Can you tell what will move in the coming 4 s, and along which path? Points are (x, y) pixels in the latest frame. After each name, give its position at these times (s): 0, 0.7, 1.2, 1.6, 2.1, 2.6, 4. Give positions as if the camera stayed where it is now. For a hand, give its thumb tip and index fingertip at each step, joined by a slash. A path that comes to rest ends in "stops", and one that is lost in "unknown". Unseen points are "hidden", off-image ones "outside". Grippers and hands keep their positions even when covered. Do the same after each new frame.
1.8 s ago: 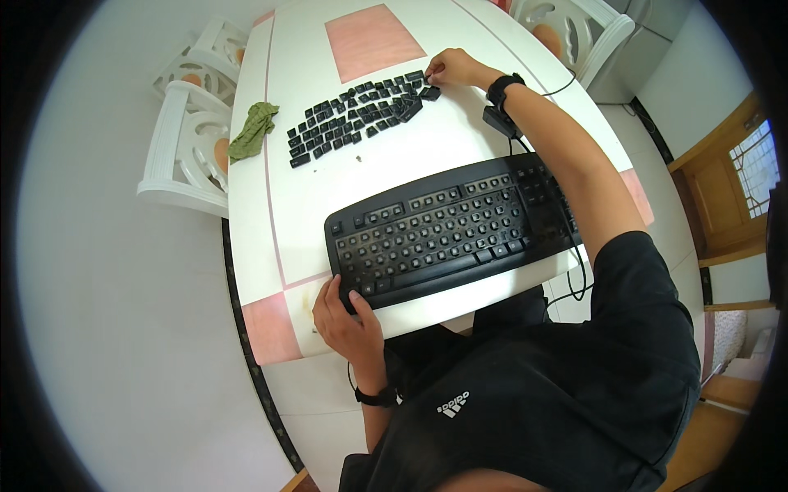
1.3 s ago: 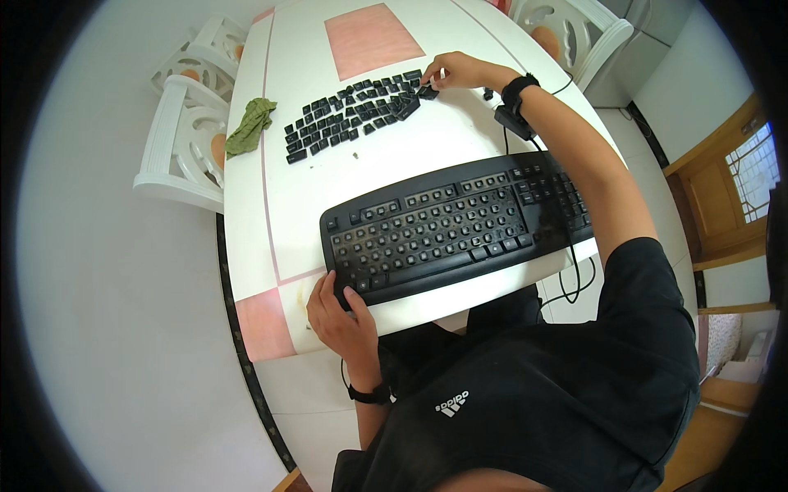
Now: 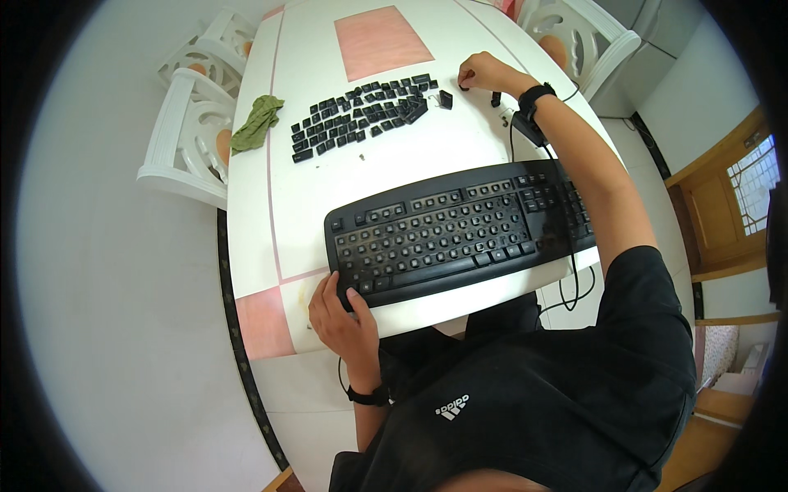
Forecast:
right hand: (463, 85)/(461, 80) (474, 73)/(474, 71) (472, 78)/(476, 78) (470, 79)/(466, 74) (452, 58)/(449, 53) (436, 86)/(434, 79) (427, 86)/(421, 82)

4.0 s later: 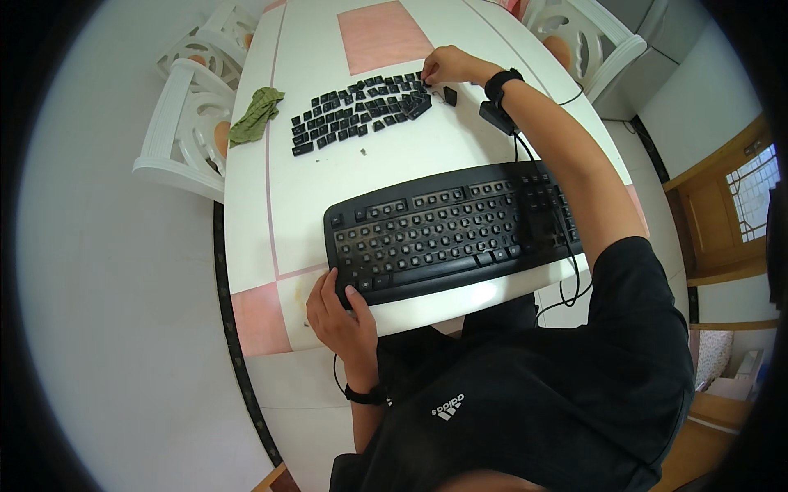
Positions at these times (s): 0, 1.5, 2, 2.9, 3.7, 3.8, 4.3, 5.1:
long black Shift keycap: (420, 109) (420, 109) (420, 109) (426, 115) (446, 111) stops
right hand: (431, 82)/(424, 78) (442, 79)/(434, 73) (442, 78)/(438, 73) (437, 115)/(434, 107) (416, 113)/(407, 102) (415, 114)/(406, 104) (416, 120)/(412, 109) (421, 116)/(412, 109)

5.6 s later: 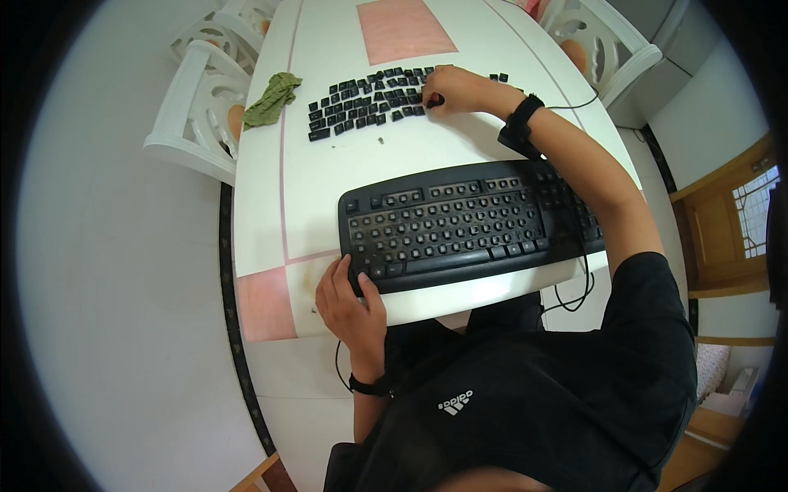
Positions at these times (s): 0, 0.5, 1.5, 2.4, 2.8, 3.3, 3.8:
right hand: (435, 109)/(427, 103) (433, 108)/(431, 103) (443, 99)/(441, 97) (444, 91)/(440, 86) (439, 96)/(437, 90) (435, 81)/(433, 77) (425, 89)/(428, 85)

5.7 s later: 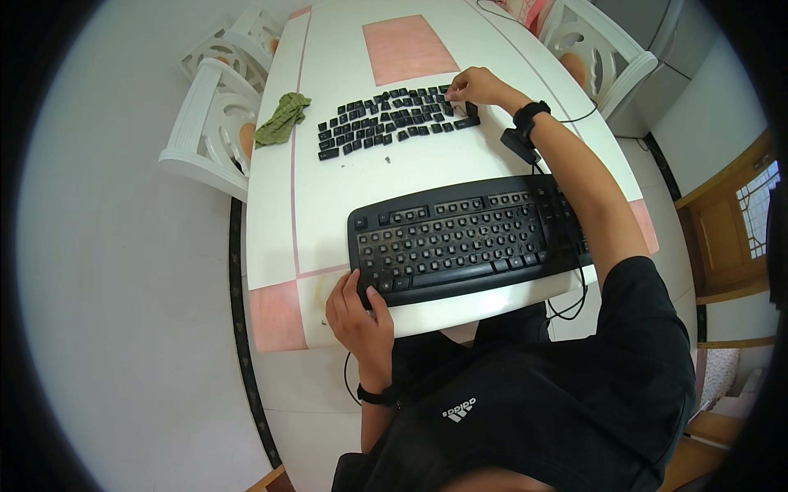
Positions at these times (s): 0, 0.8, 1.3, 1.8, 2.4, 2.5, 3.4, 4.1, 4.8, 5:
right hand: (449, 99)/(451, 95) (466, 92)/(466, 89) (463, 107)/(464, 101) (473, 98)/(475, 97) (459, 106)/(459, 104) (459, 106)/(459, 102) (452, 94)/(451, 88) (460, 110)/(459, 100) (460, 110)/(458, 99) (473, 101)/(466, 89)

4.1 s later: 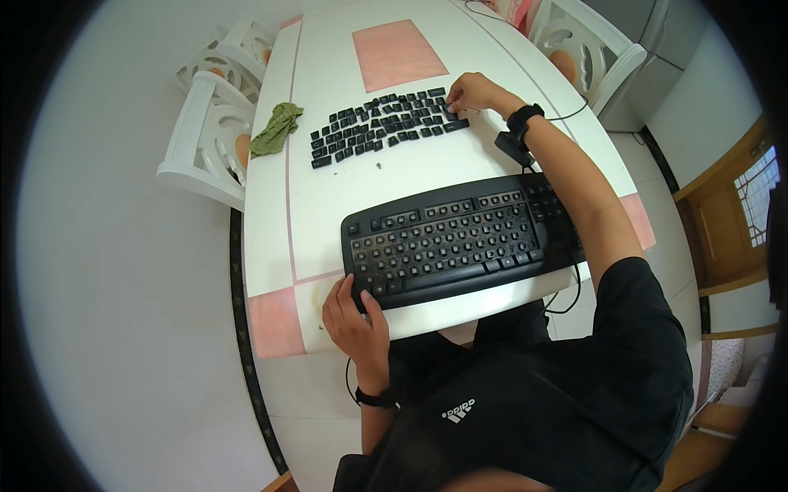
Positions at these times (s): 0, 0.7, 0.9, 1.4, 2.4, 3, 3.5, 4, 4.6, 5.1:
left hand: (362, 295)/(350, 278) (361, 294)/(348, 278) (362, 291)/(350, 274) (360, 291)/(349, 275) (320, 302)/(316, 295) (448, 299)/(442, 276) (471, 297)/(460, 273) stops
right hand: (450, 113)/(449, 104) (451, 113)/(448, 103) (463, 104)/(455, 93) (585, 177)/(574, 151) (581, 249)/(585, 221) (540, 136)/(510, 131) (541, 138)/(533, 141) (525, 127)/(526, 125) (515, 107)/(515, 101) (481, 114)/(488, 113)

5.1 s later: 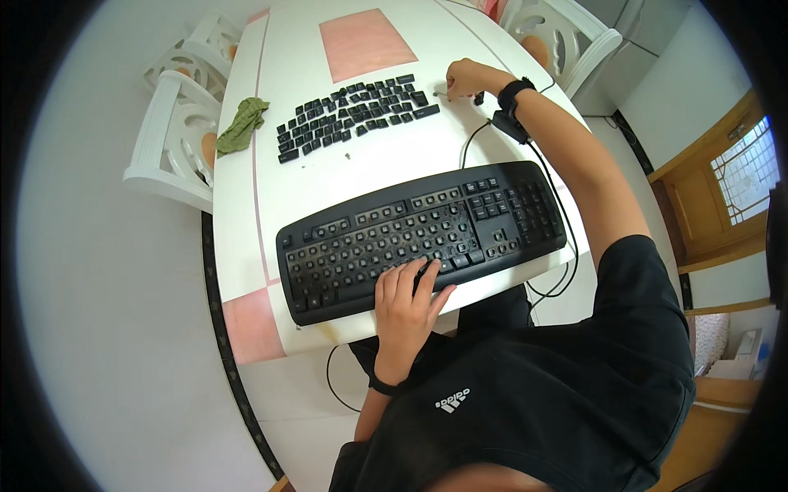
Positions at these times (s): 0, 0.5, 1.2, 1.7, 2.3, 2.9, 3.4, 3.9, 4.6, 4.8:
black arrow keycap: (479, 96) (481, 96) (433, 164) (461, 273) (462, 277) (463, 286) (468, 278) (555, 167) (415, 147) (418, 146)
left hand: (447, 288)/(434, 264) (448, 287)/(434, 265) (444, 289)/(428, 264) (448, 282)/(433, 261) (456, 289)/(433, 266) (456, 291)/(438, 285) (447, 284)/(442, 280) (353, 288)/(350, 284) (343, 286)/(340, 283) (343, 285)/(341, 284)
right hand: (450, 94)/(458, 93) (479, 94)/(483, 88) (434, 159)/(421, 157) (464, 276)/(448, 256) (469, 282)/(450, 253) (472, 284)/(458, 260) (468, 289)/(457, 262) (552, 172)/(544, 143) (419, 144)/(417, 139) (429, 146)/(422, 138)

